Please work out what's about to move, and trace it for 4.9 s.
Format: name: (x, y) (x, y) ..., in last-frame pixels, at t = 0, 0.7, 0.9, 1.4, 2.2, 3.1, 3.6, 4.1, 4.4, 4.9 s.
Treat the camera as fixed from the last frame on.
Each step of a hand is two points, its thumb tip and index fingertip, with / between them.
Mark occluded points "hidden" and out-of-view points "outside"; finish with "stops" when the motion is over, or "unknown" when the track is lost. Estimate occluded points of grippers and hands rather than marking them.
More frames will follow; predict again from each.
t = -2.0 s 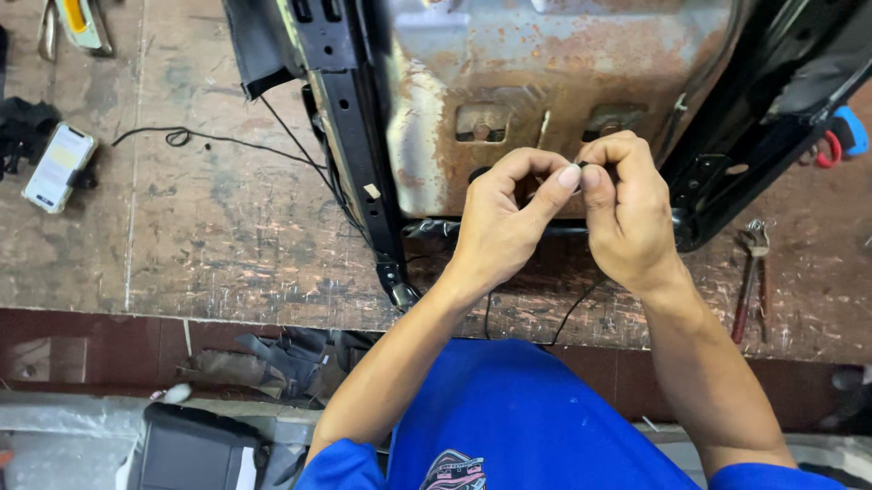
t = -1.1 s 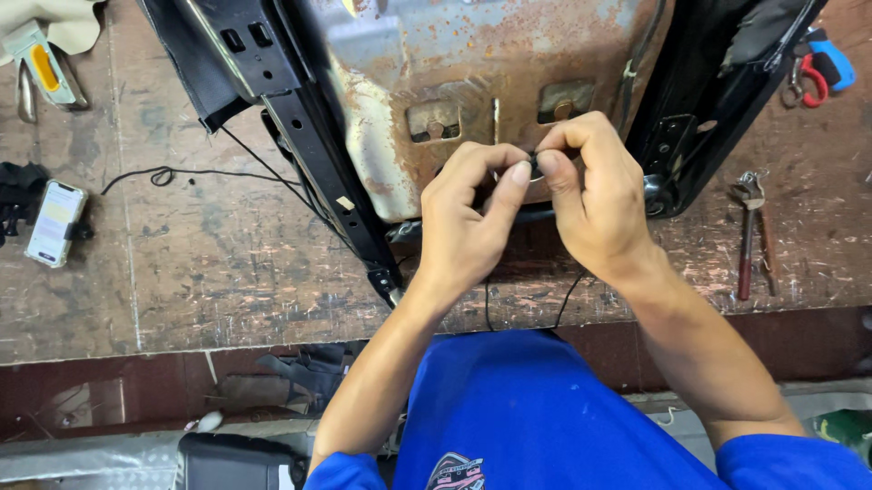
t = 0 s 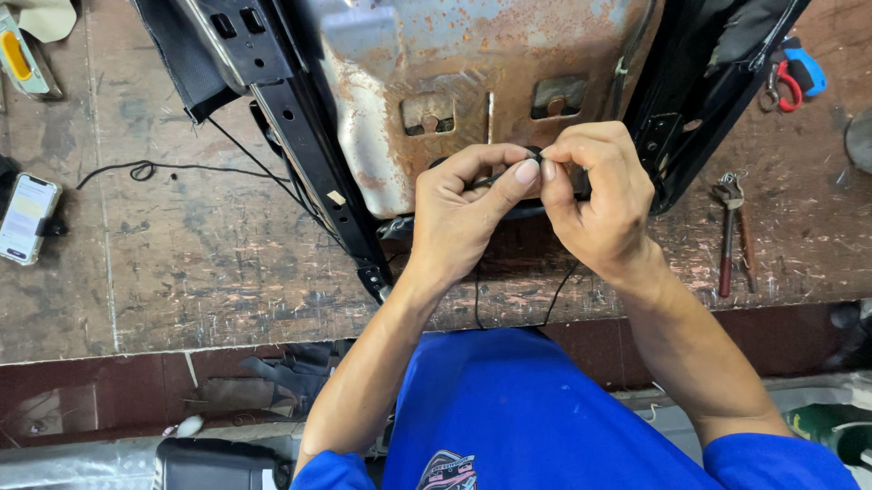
thin black cord: (535, 154) (544, 180) (543, 178) (521, 157) (482, 194) (492, 149) (517, 151) (511, 151) (511, 152) (529, 164)
left hand: (527, 170)/(531, 154) (517, 189)/(525, 186) (511, 188)/(520, 184) (506, 174)/(510, 168) (440, 172)/(429, 131) (479, 153)/(471, 136) (498, 155)/(485, 137) (495, 159)/(487, 140) (495, 161)/(488, 141) (526, 192)/(521, 159)
right hand: (544, 151)/(556, 143) (565, 174)/(575, 162) (570, 162)/(592, 155) (491, 218)/(497, 167) (527, 208)/(526, 198) (484, 187)/(505, 159) (533, 166)/(533, 149) (527, 164)/(526, 148) (523, 165)/(528, 161) (538, 161)/(555, 147)

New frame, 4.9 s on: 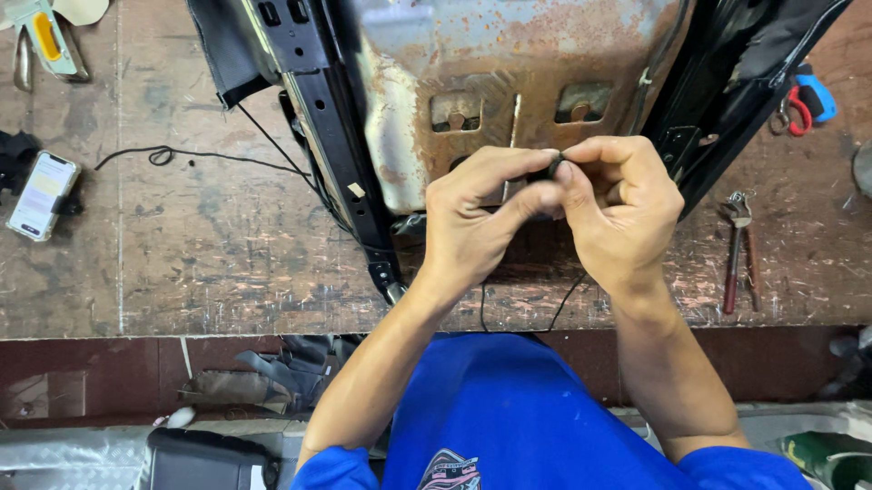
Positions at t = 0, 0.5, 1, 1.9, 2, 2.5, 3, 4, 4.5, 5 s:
thin black cord: (553, 166) (560, 156) (561, 143) (559, 139) (557, 137) (538, 136) (511, 215) (630, 247) (633, 236) (678, 298)
left hand: (549, 193)/(547, 161) (548, 158)/(561, 157) (550, 154)/(544, 112) (546, 142)/(554, 135) (548, 141)/(553, 131) (503, 106)/(516, 99) (479, 92)/(495, 92) (422, 332)/(434, 352) unknown
right hand: (561, 165)/(578, 152) (572, 157)/(585, 143) (575, 150)/(577, 146) (572, 158)/(579, 134) (563, 149)/(570, 136) (564, 163)/(567, 135) (526, 265)/(520, 259) (713, 150)/(733, 142) (822, 150)/(795, 168) (744, 282)/(733, 277)

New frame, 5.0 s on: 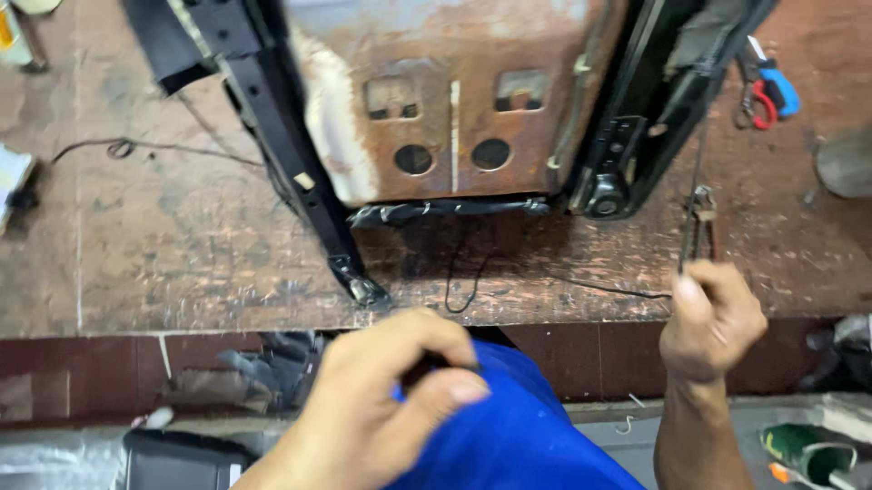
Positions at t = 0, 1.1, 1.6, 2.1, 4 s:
thin black cord: (613, 290) (594, 325) (512, 305) (517, 229) (512, 219)
left hand: (477, 384)/(462, 360) (563, 262)/(546, 253) (543, 248)/(547, 245) (502, 293)/(497, 301) (611, 134)/(572, 144)
right hand: (688, 274)/(679, 269) (542, 395)/(543, 410) (523, 322)/(533, 311) (566, 190)/(578, 179) unknown

